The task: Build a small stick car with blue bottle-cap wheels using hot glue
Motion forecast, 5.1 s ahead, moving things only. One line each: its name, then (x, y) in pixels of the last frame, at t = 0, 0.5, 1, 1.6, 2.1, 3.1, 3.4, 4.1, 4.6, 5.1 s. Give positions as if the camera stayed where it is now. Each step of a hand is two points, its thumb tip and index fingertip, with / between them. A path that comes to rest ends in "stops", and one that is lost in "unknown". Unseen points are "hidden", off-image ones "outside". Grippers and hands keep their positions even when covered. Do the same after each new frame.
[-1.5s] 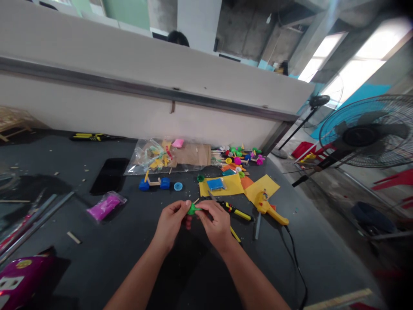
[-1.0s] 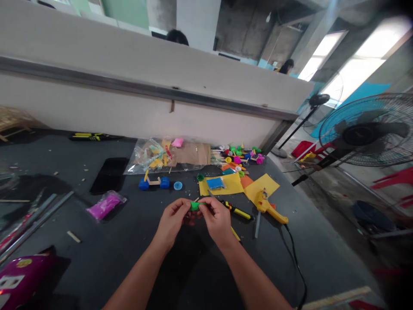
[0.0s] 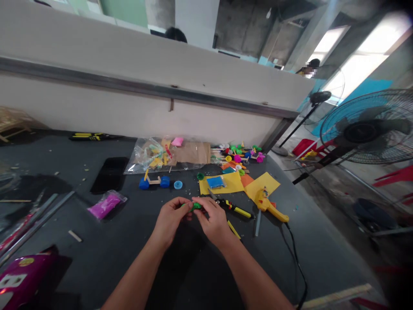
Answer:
green clay lump: (196, 206) (194, 207) (190, 216) hidden hidden (181, 215) (202, 205) (196, 209) (190, 206) hidden
left hand: (195, 203)/(192, 206) (194, 204)/(192, 206) (195, 207)/(196, 213) (197, 216)/(194, 221) (196, 216)/(192, 225) (186, 208)/(187, 210) (188, 205)/(193, 201) (195, 204)/(193, 215) (192, 204)/(195, 196) (189, 198)/(193, 197)
right hand: (198, 210)/(192, 200) (197, 210)/(189, 200) (196, 211)/(189, 208) (195, 216)/(193, 221) (197, 221)/(196, 227) (199, 206)/(198, 199) (198, 206)/(199, 200) (194, 212)/(194, 204) (202, 204)/(198, 196) (189, 213)/(182, 209)

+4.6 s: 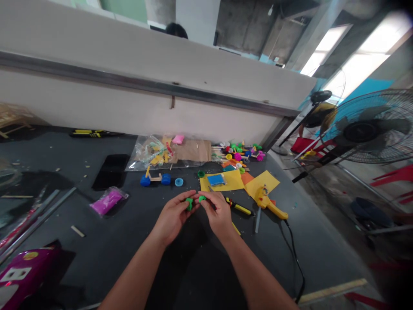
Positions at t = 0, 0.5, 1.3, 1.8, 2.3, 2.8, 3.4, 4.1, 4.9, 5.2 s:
small plastic bag of magenta clay: (108, 201) (108, 201) (108, 201) (108, 201) (110, 202) (151, 204) (165, 200) (162, 201) (163, 195) (161, 195)
left hand: (193, 201)/(196, 193) (191, 195)/(194, 193) (197, 198)/(213, 197) (140, 194)/(138, 182) (113, 208)/(104, 194) (156, 209)/(142, 180) (167, 200)/(169, 192) stops
right hand: (203, 200)/(199, 193) (191, 209)/(183, 206) (190, 216)/(196, 187) (197, 207)/(189, 199) (167, 204)/(162, 212) (165, 201)/(165, 197) (181, 196)/(180, 197) (176, 204)/(171, 204) (177, 201)/(175, 196) (176, 200)/(173, 198)

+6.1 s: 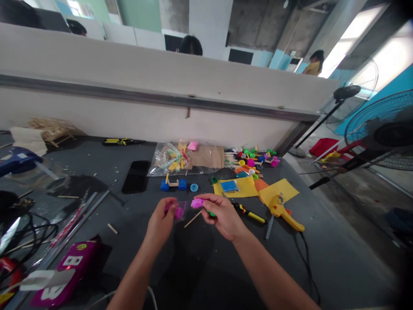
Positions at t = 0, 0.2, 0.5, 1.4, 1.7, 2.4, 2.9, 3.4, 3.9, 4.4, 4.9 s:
green clay lump: (212, 214) hidden hidden hidden (206, 207) hidden hidden (209, 209) (185, 205) (176, 210) hidden
small plastic bag of magenta clay: (176, 211) (167, 217) (154, 218) (154, 218) (154, 218) (154, 218) (154, 218) (148, 220) (145, 222) (145, 217) (143, 215)
small magenta clay piece: (197, 203) (193, 206) (189, 206) (188, 212) (188, 213) (186, 210) (188, 215) (167, 216) hidden hidden hidden
left hand: (174, 205)/(175, 201) (164, 208)/(163, 201) (169, 205)/(169, 195) (188, 208)/(189, 203) (188, 208)/(194, 215) (184, 203)/(191, 208) (188, 211)/(189, 213) (168, 208)/(166, 205) (155, 218)/(152, 216) (154, 217)/(156, 221) (153, 216)/(157, 216)
right hand: (202, 202)/(197, 199) (198, 206)/(198, 203) (193, 207)/(194, 203) (190, 214)/(186, 209) (191, 214)/(188, 213) (192, 212)/(187, 210) (188, 217)/(185, 215) (193, 207)/(191, 207) (173, 205)/(173, 205) (165, 211)/(163, 214) (165, 217)/(157, 219)

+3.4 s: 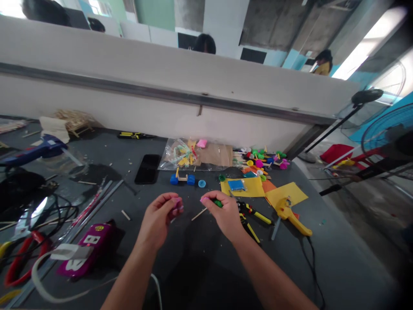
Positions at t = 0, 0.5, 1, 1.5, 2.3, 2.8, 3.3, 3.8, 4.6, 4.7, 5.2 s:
green clay lump: (218, 203) (192, 199) (183, 203) hidden hidden hidden hidden hidden hidden hidden hidden
small plastic bag of magenta clay: (167, 205) (161, 208) (162, 204) (161, 202) (163, 205) (178, 209) stops
left hand: (179, 198)/(177, 197) (166, 208)/(162, 206) (164, 207)/(165, 211) (164, 206)/(167, 207) (168, 209)/(167, 205) (170, 213)/(172, 215) stops
right hand: (203, 200)/(201, 200) (182, 198)/(182, 198) (174, 203)/(172, 205) (174, 209)/(167, 209) (178, 208)/(178, 204) (178, 219)/(180, 196) (180, 209)/(179, 205) (177, 214)/(179, 202) (178, 212)/(180, 204) (177, 211)/(180, 205) (178, 212)/(176, 199)

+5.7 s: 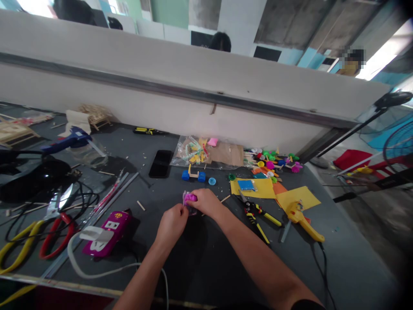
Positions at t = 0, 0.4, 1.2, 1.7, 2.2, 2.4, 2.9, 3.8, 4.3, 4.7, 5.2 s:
green clay lump: hidden hidden (204, 199) (188, 207) (171, 203) (173, 203) (177, 201) stops
small plastic bag of magenta clay: (190, 200) (190, 202) (190, 200) (189, 199) (176, 195) stops
small magenta clay piece: hidden hidden hidden hidden hidden hidden (209, 203) (227, 202) hidden hidden hidden
left hand: (185, 207)/(185, 217) (184, 206)/(185, 217) (182, 208)/(181, 210) (183, 209)/(184, 210) (167, 207)/(168, 201) (164, 206)/(163, 202) (204, 192)/(215, 190) (232, 201)/(231, 205) (211, 189)/(222, 188) unknown
right hand: (187, 203)/(191, 200) (188, 197)/(187, 195) (201, 204)/(199, 191) (191, 211)/(188, 209) (180, 209)/(172, 203) (182, 210)/(174, 204) (217, 206)/(212, 195) (227, 204)/(223, 197) (211, 221)/(210, 199) (205, 233)/(216, 194) (207, 232)/(215, 195)

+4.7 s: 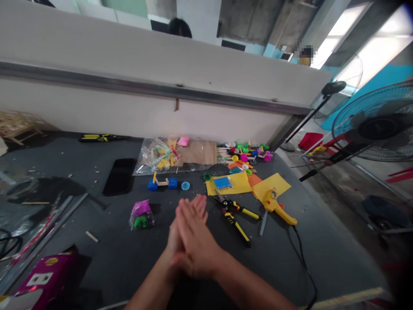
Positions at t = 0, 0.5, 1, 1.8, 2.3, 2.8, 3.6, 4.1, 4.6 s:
small magenta clay piece: hidden hidden hidden (187, 213) (198, 210) (197, 211) hidden hidden hidden
right hand: (170, 259)/(182, 206) (173, 257)/(181, 207) (175, 250)/(186, 202) (189, 220)/(186, 202) (197, 213)/(196, 204) (193, 217)/(193, 207) (160, 216)/(165, 178) (179, 218)/(188, 187) (166, 237)/(172, 199)

